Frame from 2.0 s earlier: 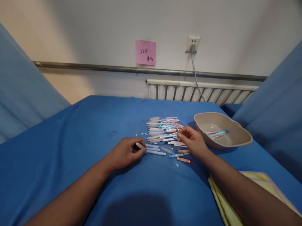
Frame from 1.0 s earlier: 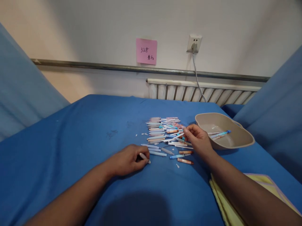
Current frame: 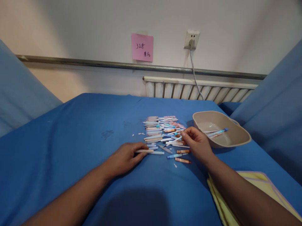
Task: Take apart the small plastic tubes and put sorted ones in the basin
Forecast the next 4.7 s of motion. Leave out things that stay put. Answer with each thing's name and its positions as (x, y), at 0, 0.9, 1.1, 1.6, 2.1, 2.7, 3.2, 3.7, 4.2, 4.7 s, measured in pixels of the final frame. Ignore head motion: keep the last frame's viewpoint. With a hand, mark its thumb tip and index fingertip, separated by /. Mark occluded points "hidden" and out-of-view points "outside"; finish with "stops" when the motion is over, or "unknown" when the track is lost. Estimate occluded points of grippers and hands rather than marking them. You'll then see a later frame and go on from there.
beige pen barrel: (144, 151) (142, 142) (136, 139) (135, 144) (140, 150) (141, 149) (140, 151) (140, 150) (140, 147) (141, 146)
white pen refill: (175, 141) (174, 139) (174, 140) (173, 140) (175, 135) (176, 138) (175, 138) (171, 142) (170, 142) (167, 146)
left hand: (147, 153)/(151, 153) (144, 144)/(147, 142) (141, 140)/(142, 139) (137, 147)/(138, 145) (141, 153)/(143, 154) (141, 151)/(142, 153) (141, 153)/(141, 156) (141, 153)/(141, 156) (146, 154)/(141, 158) (150, 154)/(144, 157)
right hand: (181, 133)/(183, 138) (180, 132)/(183, 137) (180, 133)/(183, 137) (180, 133)/(182, 137) (183, 132)/(183, 134) (184, 132)/(184, 134) (182, 134)/(182, 137) (177, 137)/(178, 140) (176, 138)/(177, 140) (175, 142)/(175, 144)

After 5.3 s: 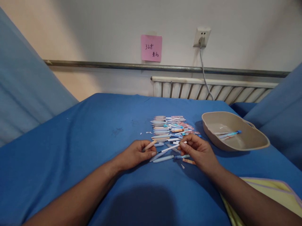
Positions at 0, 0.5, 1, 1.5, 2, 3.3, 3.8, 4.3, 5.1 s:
beige pen barrel: (149, 146) (150, 147) (151, 146) (150, 145) (152, 148) (155, 144) (151, 150) (154, 144) (156, 151)
white pen refill: (173, 147) (170, 149) (170, 152) (175, 148) (174, 149) (161, 137) (157, 134) (158, 134) (169, 149)
orange patterned pen tube: (189, 161) (189, 161) (189, 161) (189, 161) (189, 161) (189, 161) (189, 161) (189, 161) (185, 147)
left hand: (159, 154)/(153, 157) (160, 154)/(153, 158) (161, 156)/(159, 153) (154, 147)/(158, 148) (157, 151)/(159, 150) (160, 145)/(163, 148) (156, 140)/(162, 142) (159, 143)/(162, 143) (163, 154)/(167, 155)
right hand: (180, 144)/(181, 145) (178, 146)/(180, 149) (170, 153)/(170, 154) (176, 147)/(177, 149) (175, 150)/(175, 152) unknown

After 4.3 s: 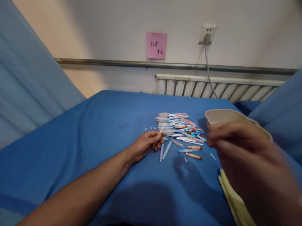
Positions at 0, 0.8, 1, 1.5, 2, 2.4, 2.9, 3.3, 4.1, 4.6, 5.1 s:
beige pen barrel: (158, 137) (160, 143) (162, 145) (165, 148) (167, 153) (168, 153) (167, 154) (167, 154) (164, 148) (169, 152) (171, 155)
white pen refill: (162, 128) (172, 142) (173, 143) (174, 148) hidden hidden hidden hidden hidden hidden hidden
orange patterned pen tube: (194, 156) (188, 140) (185, 143) (182, 147) (181, 151) (181, 153) (180, 153) (178, 154) (178, 145) (180, 149) (181, 151)
left hand: (163, 136)/(166, 136) (167, 146)/(170, 147) (168, 147)/(171, 150) (170, 151)/(171, 156) (173, 156)/(171, 162) (173, 157)/(176, 160) (173, 158)/(173, 157) (173, 158)/(173, 158) (171, 148)/(172, 152) (172, 156)/(175, 155) (177, 159)/(178, 156)
right hand: (208, 144)/(202, 139) (189, 141)/(186, 142) (187, 142)/(183, 144) (183, 148)/(179, 149) (179, 154)/(178, 154) (178, 154)/(177, 155) (177, 157)/(177, 156) (177, 155)/(176, 157) (180, 150)/(179, 144) (179, 152)/(181, 151) (174, 155)/(177, 154)

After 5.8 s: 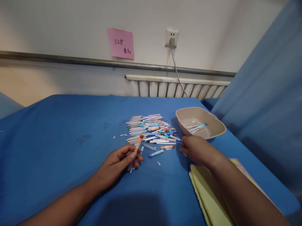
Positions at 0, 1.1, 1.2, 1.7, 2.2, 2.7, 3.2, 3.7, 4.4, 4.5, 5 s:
beige pen barrel: (134, 155) (132, 150) (132, 152) (133, 152) (134, 157) (132, 164) (133, 167) (134, 167) (133, 156) (133, 157) (134, 160)
orange patterned pen tube: (139, 142) (139, 142) (138, 144) (140, 145) (142, 150) (146, 157) (148, 161) (148, 163) (140, 149) (141, 149) (144, 153)
short white plastic rod: (176, 157) (176, 157) (176, 157) (167, 158) (166, 157) (151, 155) (148, 160) (145, 163) hidden hidden hidden
left hand: (138, 153)/(142, 156) (136, 149)/(137, 153) (137, 149)/(137, 153) (137, 151)/(137, 156) (139, 156)/(138, 162) (141, 162)/(141, 168) (141, 167)/(145, 170) (142, 168)/(143, 173) (138, 156)/(139, 160) (139, 156)/(140, 160) (143, 159)/(142, 162)
right hand: (181, 149)/(184, 149) (173, 140)/(170, 136) (170, 140)/(167, 136) (178, 163)/(176, 160) (175, 158)/(174, 158) (162, 152)/(162, 155) (161, 156)/(157, 159) (155, 160)/(160, 162) (169, 138)/(165, 139) (167, 139)/(163, 138) (163, 142)/(160, 138)

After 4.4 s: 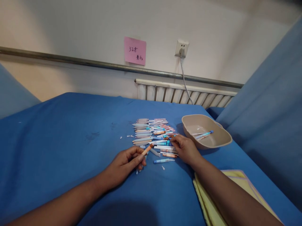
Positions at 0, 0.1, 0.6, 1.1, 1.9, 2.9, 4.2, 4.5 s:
beige pen barrel: (141, 156) (141, 157) (141, 160) (141, 160) (140, 162) (140, 164) (155, 140) (193, 124)
orange patterned pen tube: (148, 149) (148, 150) (151, 154) (151, 155) (152, 156) (151, 158) (163, 131) (208, 110)
turquoise pen cap: (168, 143) (168, 143) hidden hidden (165, 148) (162, 152) (171, 121) (219, 101)
left hand: (145, 156)/(146, 161) (146, 157)/(146, 161) (150, 160)/(148, 163) (149, 160)/(148, 164) (148, 163)/(148, 166) (148, 165)/(149, 168) (164, 136)/(161, 141) (207, 115)/(200, 118)
right hand: (174, 143)/(170, 143) (172, 143)/(168, 142) (168, 146)/(166, 142) (167, 145)/(163, 140) (166, 149)/(166, 147) (163, 155)/(165, 151) (151, 168)/(151, 162) (153, 164)/(152, 159)

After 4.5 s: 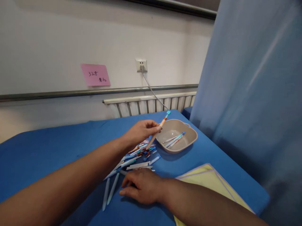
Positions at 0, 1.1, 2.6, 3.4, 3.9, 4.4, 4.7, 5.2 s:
beige pen barrel: (152, 140) hidden (164, 145) stops
orange patterned pen tube: (162, 124) hidden (170, 142) stops
turquoise pen cap: (168, 114) hidden (174, 140) stops
right hand: (118, 197)/(121, 190) (124, 197)/(123, 197) (139, 172)/(140, 175) (148, 170)/(147, 172) (153, 176)/(152, 179) (145, 173)/(142, 172) (138, 173)/(139, 173) (139, 163)/(142, 164)

